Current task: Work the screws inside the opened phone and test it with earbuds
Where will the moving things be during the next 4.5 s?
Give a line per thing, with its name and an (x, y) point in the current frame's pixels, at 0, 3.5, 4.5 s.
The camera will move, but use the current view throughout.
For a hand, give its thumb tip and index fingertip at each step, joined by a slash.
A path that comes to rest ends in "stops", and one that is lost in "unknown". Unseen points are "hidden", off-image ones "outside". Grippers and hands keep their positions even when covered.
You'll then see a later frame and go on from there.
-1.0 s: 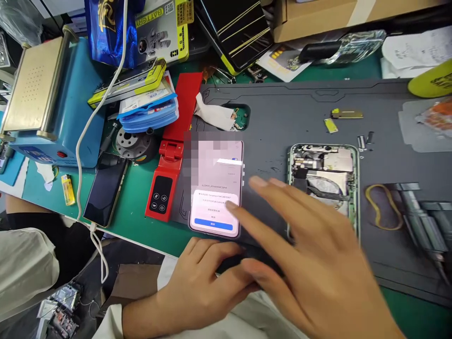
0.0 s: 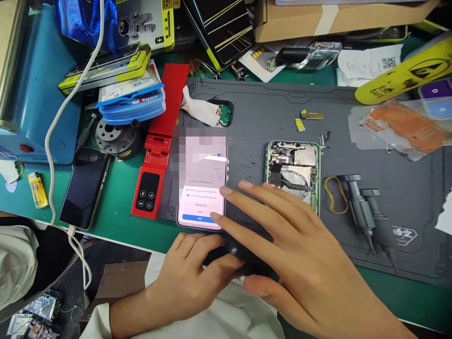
black earbud charging case: (239, 256) (210, 271) (128, 243)
left hand: (234, 267)/(237, 257) outside/(195, 240) (112, 235)/(132, 227)
right hand: (244, 288)/(216, 219) (220, 288)/(219, 254) (228, 257)/(211, 216)

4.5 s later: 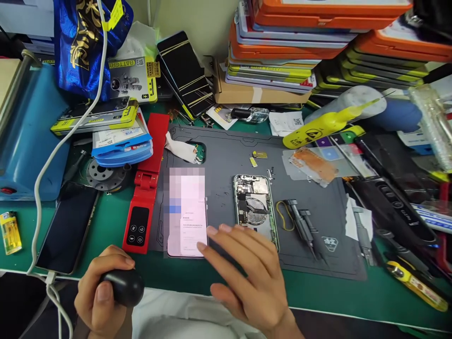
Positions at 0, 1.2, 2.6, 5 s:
left hand: (107, 280)/(127, 267) (109, 284)/(125, 265) (112, 280)/(132, 265) (181, 272)/(176, 253)
right hand: (219, 289)/(201, 248) (199, 279)/(192, 244) (185, 218)/(194, 182) (297, 273)/(304, 253)

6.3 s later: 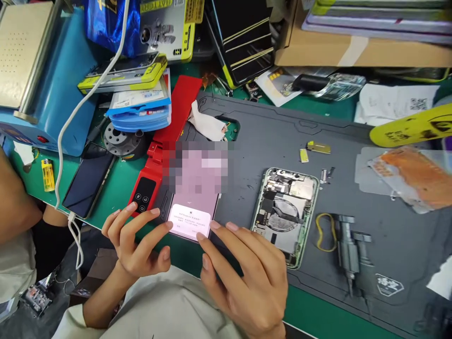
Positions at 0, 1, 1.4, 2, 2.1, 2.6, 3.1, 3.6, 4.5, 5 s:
left hand: (167, 249)/(169, 225) (166, 246)/(169, 225) (164, 244)/(168, 225) (165, 244)/(169, 225) (164, 243)/(169, 225) (163, 240)/(167, 223) (173, 240)/(168, 211) (186, 256)/(186, 226) (160, 235)/(168, 221) (159, 233)/(168, 220)
right hand: (209, 256)/(200, 239) (213, 256)/(201, 243) (217, 255)/(205, 241) (203, 272)/(200, 236) (197, 276)/(194, 238) (210, 250)/(213, 222) (227, 252)/(221, 225) (228, 253)/(219, 225) (211, 247)/(200, 229) (217, 250)/(203, 232)

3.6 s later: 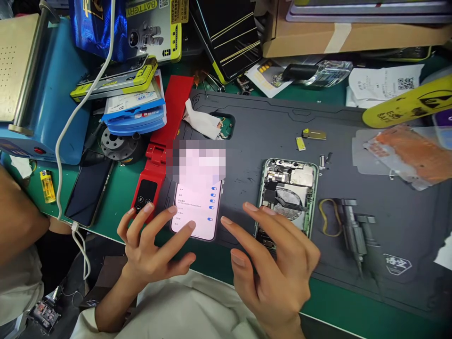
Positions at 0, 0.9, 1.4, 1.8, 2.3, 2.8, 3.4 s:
left hand: (194, 255)/(191, 224) (166, 236)/(172, 221) (164, 234)/(172, 220) stops
right hand: (237, 248)/(224, 220) (219, 243)/(206, 226) (225, 246)/(209, 229) (227, 246)/(211, 230) (222, 249)/(207, 234) (225, 248)/(210, 232) (223, 237)/(220, 214)

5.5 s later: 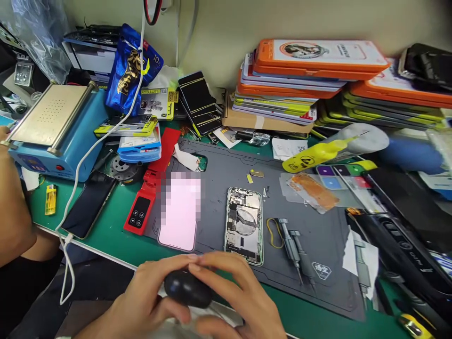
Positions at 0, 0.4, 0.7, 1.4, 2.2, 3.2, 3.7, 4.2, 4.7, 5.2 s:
black earbud charging case: (188, 288) (116, 246) (118, 252) (113, 257) (108, 252) (114, 253) stops
left hand: (189, 322)/(193, 256) (110, 254)/(125, 237) (101, 266)/(127, 244) (75, 264)/(128, 256) (86, 242)/(119, 253) (92, 246)/(123, 254) stops

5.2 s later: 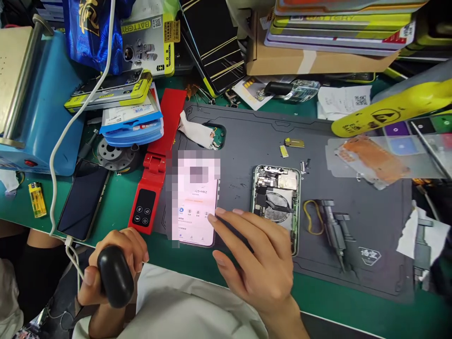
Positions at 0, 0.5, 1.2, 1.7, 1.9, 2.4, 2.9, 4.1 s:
left hand: (84, 278)/(129, 267) (89, 281)/(131, 268) (85, 278)/(130, 267) (87, 282)/(132, 267) (89, 285)/(132, 268) (89, 283)/(133, 269) (92, 277)/(132, 266) (94, 281)/(133, 267)
right hand: (220, 250)/(212, 220) (218, 235)/(211, 216) (217, 240)/(213, 214) (215, 242)/(212, 212) (213, 242)/(210, 211) (219, 250)/(205, 236) (213, 246)/(219, 209) (222, 252)/(208, 234)

